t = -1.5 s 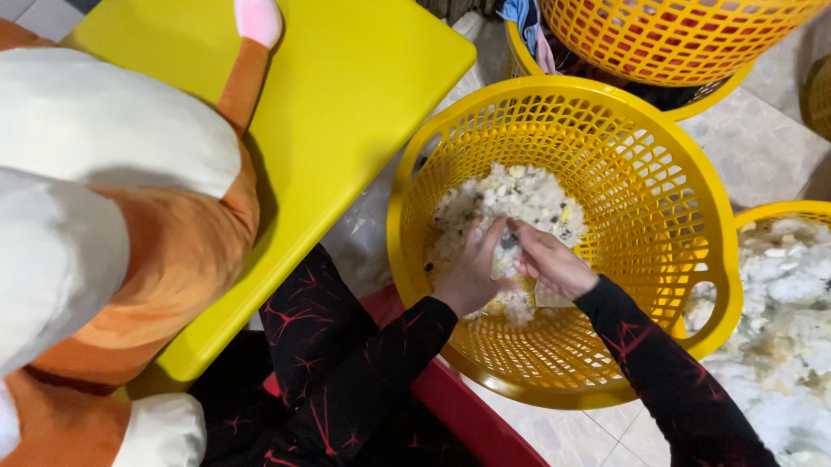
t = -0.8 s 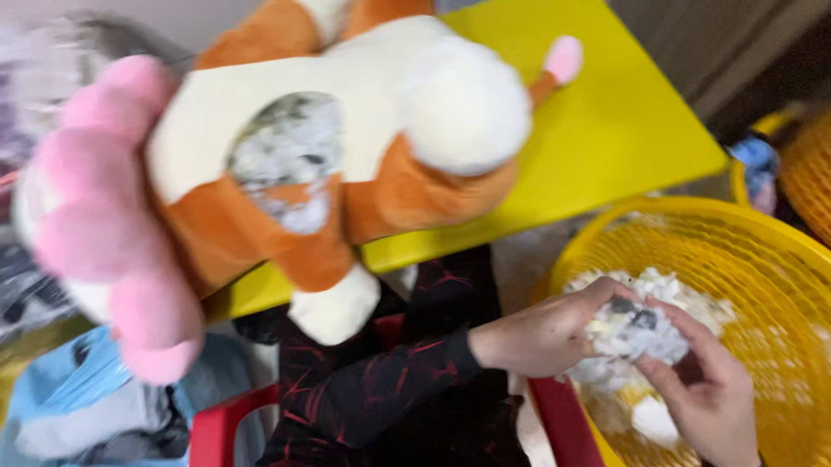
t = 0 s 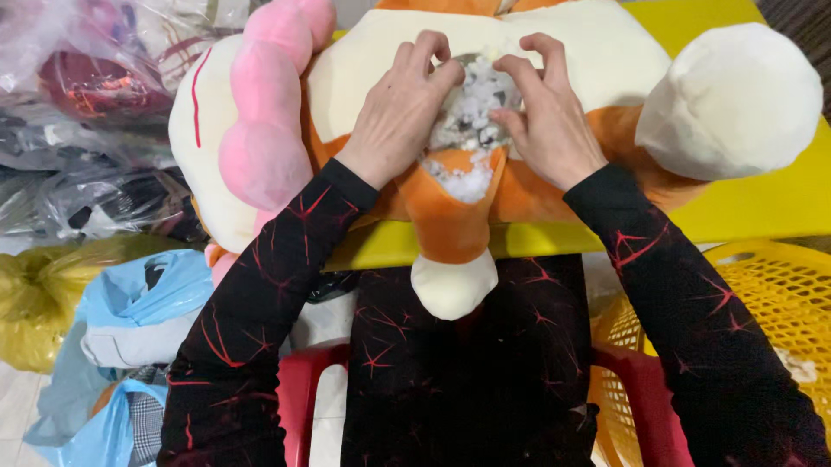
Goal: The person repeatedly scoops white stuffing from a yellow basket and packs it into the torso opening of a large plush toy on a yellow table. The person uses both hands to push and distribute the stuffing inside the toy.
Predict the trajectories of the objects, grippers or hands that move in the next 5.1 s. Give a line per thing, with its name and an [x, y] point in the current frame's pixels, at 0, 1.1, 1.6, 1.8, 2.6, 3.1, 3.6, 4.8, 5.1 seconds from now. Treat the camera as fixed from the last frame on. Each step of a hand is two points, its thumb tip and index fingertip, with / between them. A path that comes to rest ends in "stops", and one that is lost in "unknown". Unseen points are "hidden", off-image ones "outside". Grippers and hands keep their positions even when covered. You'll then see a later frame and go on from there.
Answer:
orange and cream plush toy with pink mane: [461, 104] [460, 123] [465, 101] [456, 113] [440, 113] [450, 123] [460, 173] [455, 189] [474, 195]
left hand: [435, 104]/[449, 82] [449, 151]/[450, 144] [441, 130]/[434, 124] [432, 141]/[448, 88] [391, 173]/[398, 160] [454, 25]/[443, 8] [468, 36]/[441, 19] [268, 71]/[272, 25] [261, 90]/[272, 42]
right hand: [498, 120]/[500, 77] [480, 162]/[473, 133] [497, 126]/[499, 120] [491, 150]/[484, 113] [505, 155]/[510, 151] [537, 164]/[502, 147] [521, 104]/[529, 70] [500, 80]/[525, 20] [495, 91]/[510, 60]

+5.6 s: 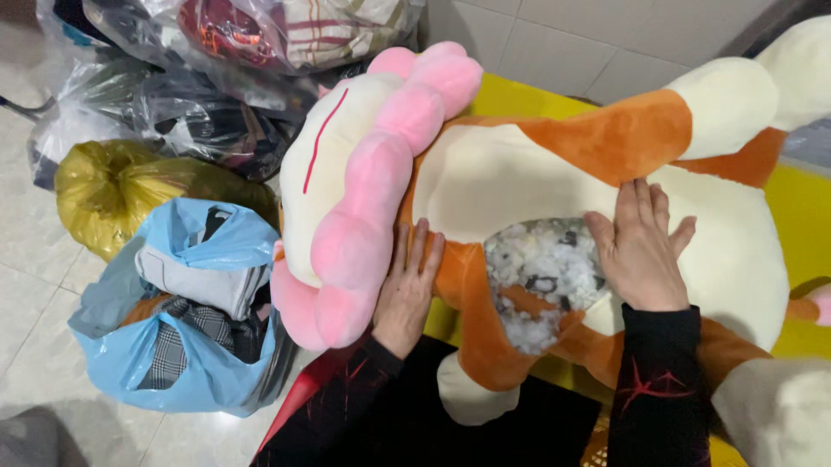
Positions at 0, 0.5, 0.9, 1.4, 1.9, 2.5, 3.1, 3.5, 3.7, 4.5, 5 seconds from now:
orange and cream plush toy with pink mane: [539, 233] [560, 242] [546, 242] [561, 232] [549, 227] [541, 211] [538, 247] [539, 221] stops
left hand: [424, 292]/[438, 237] [545, 290]/[584, 219] [555, 245]/[567, 131] [586, 320]/[627, 275] [548, 293]/[551, 262] [535, 239]/[517, 224] [569, 314]/[581, 304] outside outside outside outside
right hand: [592, 221]/[631, 183] [586, 311]/[652, 254] [580, 313]/[640, 258] [682, 291]/[704, 256] [562, 258]/[569, 228] [606, 207]/[607, 196] [618, 303]/[618, 243] outside outside outside outside

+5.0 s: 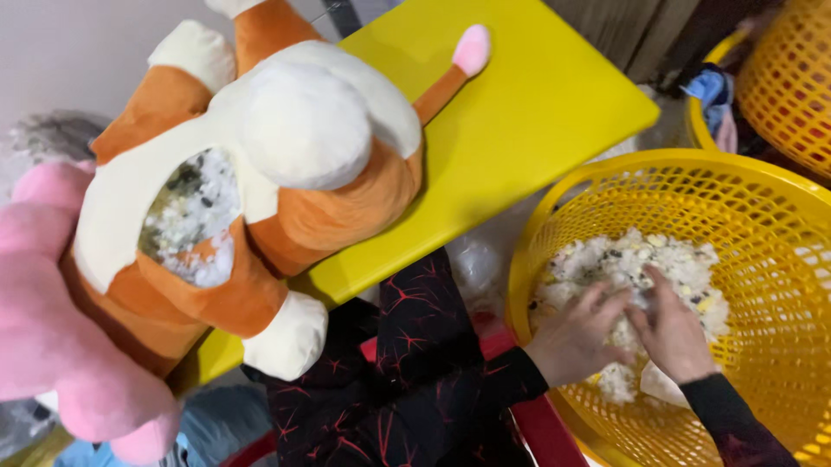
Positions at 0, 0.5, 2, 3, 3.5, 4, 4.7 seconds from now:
orange and cream plush toy with pink mane: [195, 208] [195, 208] [233, 188] stops
handful of white speckled stuffing: [632, 311] [695, 359] [227, 195] hidden hidden hidden hidden
handful of white speckled stuffing: hidden hidden hidden hidden [670, 281] [625, 317] [638, 289]
left hand: [632, 364]/[626, 294] [692, 371]/[709, 348] [237, 239]/[241, 241] [288, 257]/[281, 228] [618, 326]/[631, 313] [603, 340]/[612, 329] [637, 309]/[637, 270]
right hand: [633, 314]/[647, 275] [714, 364]/[720, 332] [235, 222]/[249, 213] [420, 314]/[391, 274] [663, 279]/[691, 249] [616, 306]/[625, 294] [700, 310]/[696, 288]

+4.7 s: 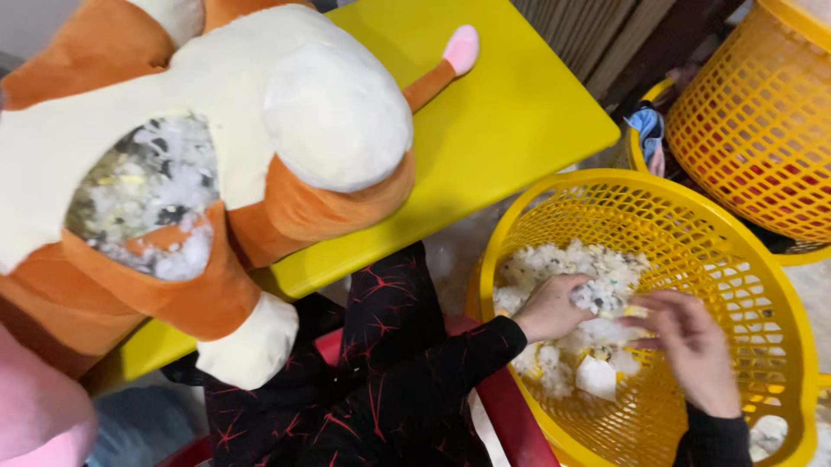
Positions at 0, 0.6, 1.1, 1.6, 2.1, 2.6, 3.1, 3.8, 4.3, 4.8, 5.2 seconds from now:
orange and cream plush toy with pink mane: [156, 182] [156, 182] [156, 182] [189, 182] [204, 172] [231, 159] [216, 166] [228, 167] [217, 154] [191, 177] [191, 177]
handful of white speckled stuffing: [601, 297] [596, 320] [178, 233] [87, 214] [130, 188] [163, 172] hidden hidden hidden hidden hidden
left hand: [598, 315]/[598, 278] [591, 368]/[585, 276] [191, 273]/[107, 194] [99, 251]/outside [159, 232]/[115, 177] [217, 241]/[170, 194] [109, 273]/[110, 220] [153, 294]/[132, 268] [154, 253]/[140, 191] [207, 208]/[198, 172] [513, 329]/[528, 296]
right hand: [653, 316]/[648, 296] [599, 355]/[609, 295] [272, 244]/[243, 192] [176, 219]/[134, 160] [209, 250]/[198, 207] [205, 186]/[203, 152] [242, 215]/[183, 185] [259, 240]/[272, 207] [363, 310]/[308, 252] [660, 339]/[676, 297] [563, 331]/[576, 291]

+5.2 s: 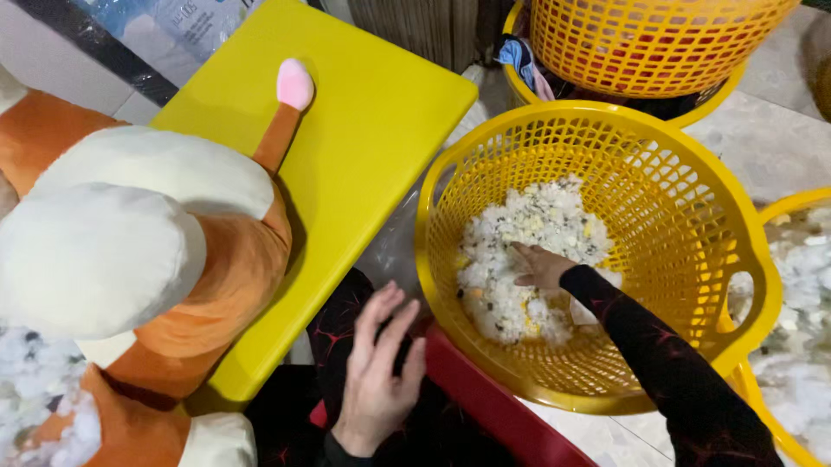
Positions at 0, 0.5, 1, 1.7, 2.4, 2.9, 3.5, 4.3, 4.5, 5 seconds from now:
orange and cream plush toy with pink mane: [104, 311] [104, 311] [104, 311] [117, 301] [163, 259] [142, 274] [165, 259] [174, 246] [183, 235] [162, 270]
handful of white speckled stuffing: [500, 266] [471, 251] [494, 246] outside [41, 352] hidden hidden hidden hidden hidden
left hand: [416, 336]/[410, 301] [443, 309]/[439, 272] [494, 271]/[453, 223] outside [38, 392]/[44, 392] outside [99, 460]/[46, 396] [59, 434]/[36, 387] [91, 387]/[52, 351] [45, 417]/[5, 378]
right hand: [515, 283]/[512, 240] [466, 248]/[465, 241] [528, 244]/[520, 229] outside [91, 332]/[87, 332] [46, 356]/outside [173, 341]/[107, 338] [63, 371]/[31, 346] [97, 327]/[81, 299] [102, 382]/[36, 359]

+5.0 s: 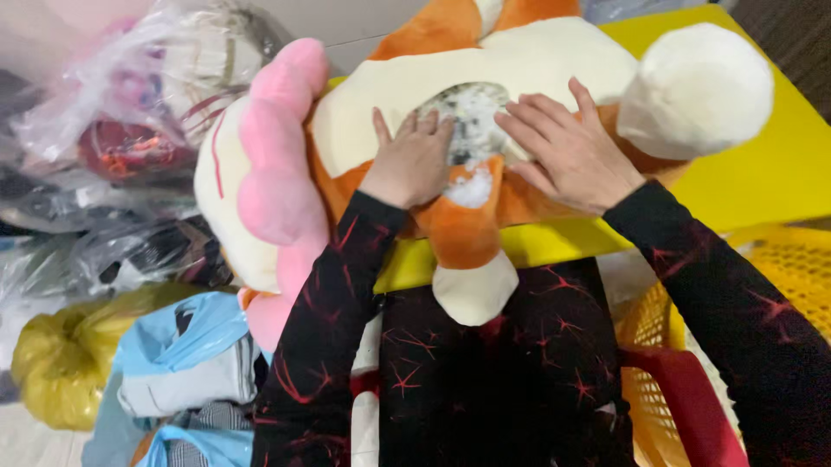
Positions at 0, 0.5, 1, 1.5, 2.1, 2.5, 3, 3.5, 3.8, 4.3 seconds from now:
orange and cream plush toy with pink mane: [448, 130] [409, 119] [409, 119] [409, 119] [409, 119] [409, 119] [409, 119] [453, 121] [460, 119] [466, 115]
handful of white speckled stuffing: hidden hidden [699, 380] [704, 375] [826, 376] [811, 333] [664, 307] [440, 111] [432, 99] [446, 105]
left hand: [447, 157]/[448, 115] [771, 377]/[827, 347] [735, 385]/[766, 359] [756, 378]/[768, 350] outside outside [646, 306]/[670, 270] [438, 120]/[435, 85] [436, 145]/[413, 73] [429, 132]/[424, 109]
right hand: [514, 168]/[503, 121] outside [685, 396]/[713, 351] [693, 376]/[693, 361] outside [773, 423]/[770, 398] [663, 323]/[674, 277] [463, 158]/[444, 82] [461, 141]/[446, 88] [461, 114]/[443, 98]

